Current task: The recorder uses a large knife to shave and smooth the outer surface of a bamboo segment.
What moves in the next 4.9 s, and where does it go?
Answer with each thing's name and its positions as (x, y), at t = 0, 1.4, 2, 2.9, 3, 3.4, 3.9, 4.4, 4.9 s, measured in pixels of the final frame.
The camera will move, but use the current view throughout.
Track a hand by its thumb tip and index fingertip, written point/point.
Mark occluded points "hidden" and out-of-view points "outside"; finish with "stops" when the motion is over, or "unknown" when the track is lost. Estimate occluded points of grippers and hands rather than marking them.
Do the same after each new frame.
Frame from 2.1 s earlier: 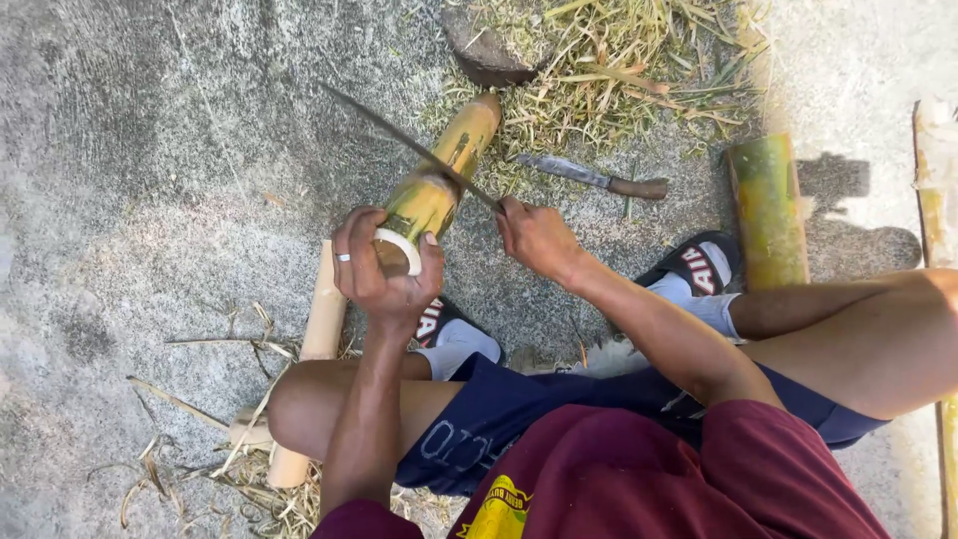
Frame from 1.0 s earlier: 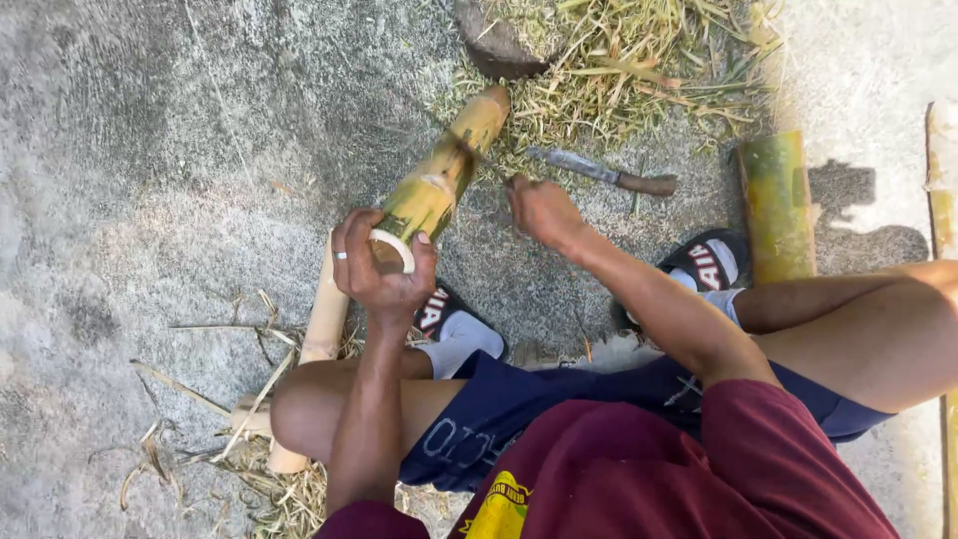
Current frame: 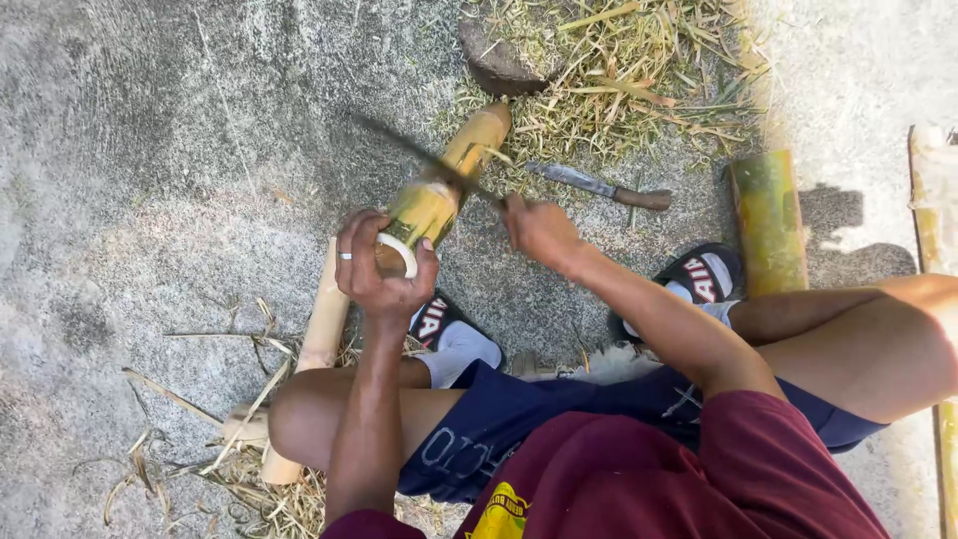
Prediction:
large machete with long dark blade: (449, 172) (414, 189) (411, 183) (420, 195) (438, 157) (423, 174) (429, 166) (463, 138) (456, 152)
right hand: (499, 217)/(506, 208) (484, 227)/(490, 215) (489, 226)/(496, 217) (492, 232)/(501, 217) (496, 213)/(507, 212) (495, 216)/(503, 217) (491, 213)/(501, 210) (505, 193)/(514, 200) (511, 197)/(524, 196)

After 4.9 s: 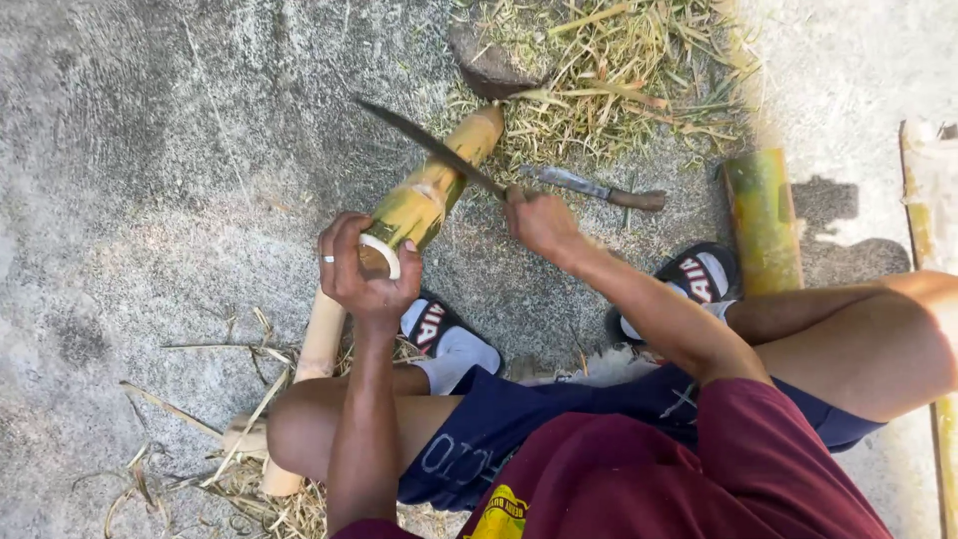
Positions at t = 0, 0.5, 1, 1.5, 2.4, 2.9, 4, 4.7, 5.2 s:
green and yellow partly shaved bamboo segment: (430, 189) (431, 194) (432, 189) (432, 191) (428, 187) (428, 188) (445, 182) (462, 183) (445, 187)
large machete with long dark blade: (454, 159) (431, 181) (436, 162) (445, 165) (428, 185) (490, 147) (423, 213) (424, 218) (433, 178)
left hand: (402, 239)/(367, 219) (405, 250)/(370, 228) (403, 243)/(369, 222) (407, 245)/(370, 222) (394, 237)/(361, 216) (394, 237)/(361, 218) (404, 218)/(380, 211) (423, 244)/(406, 243) (401, 225)/(382, 224)
right hand: (509, 202)/(521, 202) (498, 223)/(508, 227) (491, 200)/(502, 205) (499, 214)/(506, 216) (496, 214)/(505, 208) (530, 184)/(536, 179) (490, 262)/(489, 266) (490, 265)/(492, 266) (488, 232)/(496, 240)

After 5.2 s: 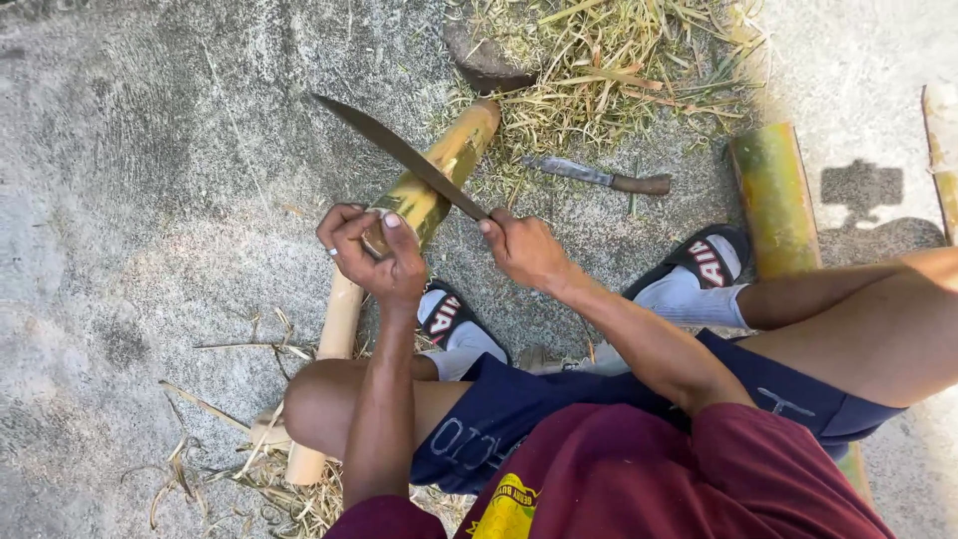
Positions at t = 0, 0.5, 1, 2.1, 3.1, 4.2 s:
large machete with long dark blade: (428, 174) (435, 169) (471, 150) (408, 194) (431, 170) (413, 196)
left hand: (392, 217)/(375, 218) (388, 220)/(373, 222) (363, 227)/(352, 230) (384, 222)/(378, 230) (367, 226)/(362, 233) (374, 222)/(366, 229)
right hand: (484, 223)/(494, 232) (485, 214)/(489, 221) (509, 179)/(510, 206) (466, 255)/(476, 257) (485, 206)/(488, 211) (480, 219)/(483, 229)

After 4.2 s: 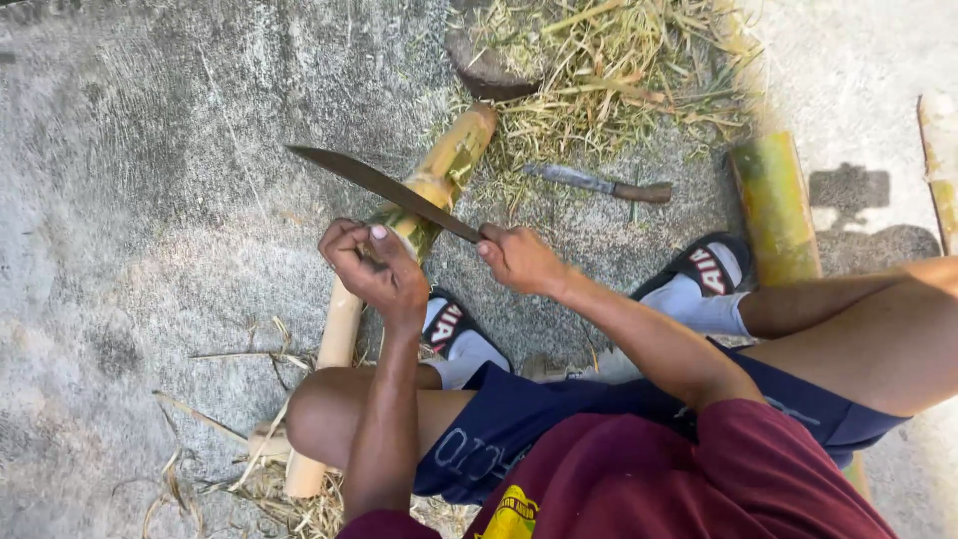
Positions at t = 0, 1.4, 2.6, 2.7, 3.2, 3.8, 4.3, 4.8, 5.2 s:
green and yellow partly shaved bamboo segment: (434, 181) (430, 190) (420, 189) (424, 192) (423, 193) (421, 191) (420, 186) (414, 192) (410, 188)
large machete with long dark blade: (416, 204) (459, 151) (440, 166) (423, 201) (444, 162) (459, 148) (431, 178) (464, 154) (450, 159)
left hand: (379, 230)/(371, 236) (374, 234)/(358, 226) (375, 239)/(350, 228) (383, 241)/(359, 228) (379, 241)/(354, 229) (372, 242)/(349, 233) (369, 237)/(348, 226) (362, 248)/(344, 236) (355, 240)/(333, 234)
right hand: (482, 227)/(485, 237) (492, 191)/(500, 218) (494, 207)/(494, 217) (479, 224)/(483, 240) (485, 194)/(493, 212) (492, 193)/(498, 216) (482, 202)/(488, 215) (501, 182)/(503, 204) (496, 187)/(497, 207)

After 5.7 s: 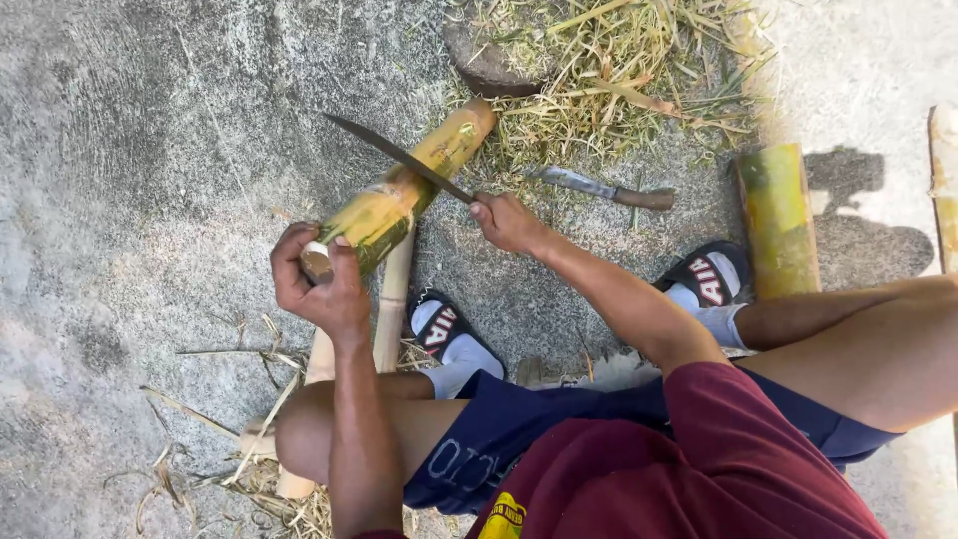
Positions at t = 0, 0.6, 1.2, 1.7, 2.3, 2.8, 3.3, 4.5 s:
green and yellow partly shaved bamboo segment: (398, 190) (401, 186) (402, 184) (396, 184) (395, 182) (403, 203) (406, 201) (413, 206)
large machete with long dark blade: (424, 171) (430, 171) (434, 151) (433, 172) (552, 166) (448, 170) (405, 203) (426, 208)
left hand: (336, 243)/(314, 233) (335, 242)/(314, 230) (341, 241)/(319, 231) (330, 229)/(301, 219) (351, 199)/(305, 173) (410, 249)/(357, 227) (429, 251)/(372, 235) (429, 257)/(372, 240)
right hand: (475, 208)/(475, 220) (477, 212)/(483, 223) (489, 185)/(489, 198) (486, 222)/(492, 235) (548, 214)/(543, 230) (511, 243)/(516, 241) (477, 253)/(493, 257) (486, 237)/(503, 234)

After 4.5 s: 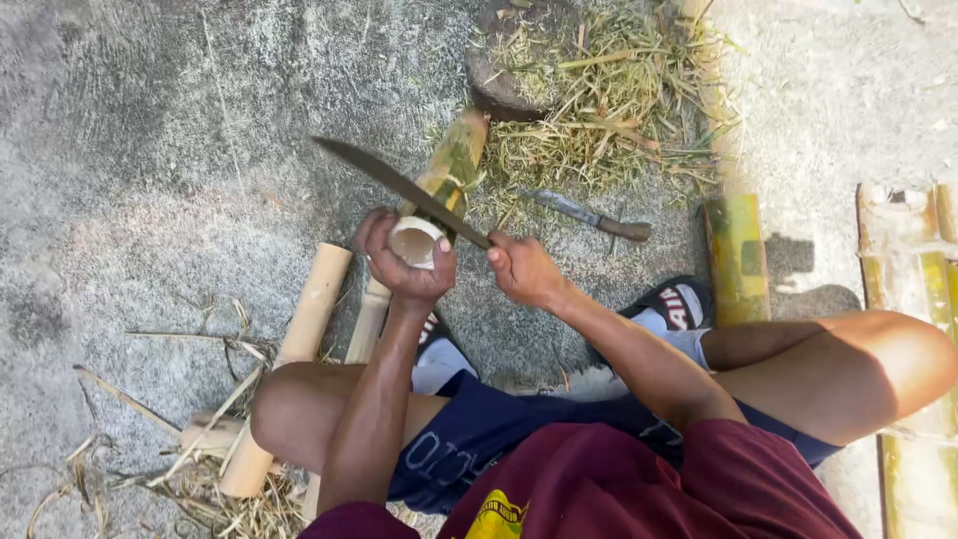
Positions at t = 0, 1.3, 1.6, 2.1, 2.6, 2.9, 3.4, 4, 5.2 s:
large machete with long dark blade: (430, 205) (416, 212) (422, 210) (449, 167) (419, 219) (419, 222) (449, 171) (428, 198) (426, 174)
left hand: (445, 240)/(390, 216) (447, 243)/(388, 216) (446, 245)/(387, 220) (447, 248)/(390, 223) (453, 253)/(394, 228) (451, 252)/(389, 222) (449, 252)/(391, 228) (454, 258)/(396, 230) (416, 245)/(361, 222)
right hand: (488, 239)/(496, 244) (488, 236)/(494, 241) (493, 238)/(498, 243) (500, 203)/(513, 222) (492, 233)/(502, 238) (496, 235)/(506, 246) (505, 212)/(519, 227) (500, 232)/(508, 241) (482, 208)/(491, 228)

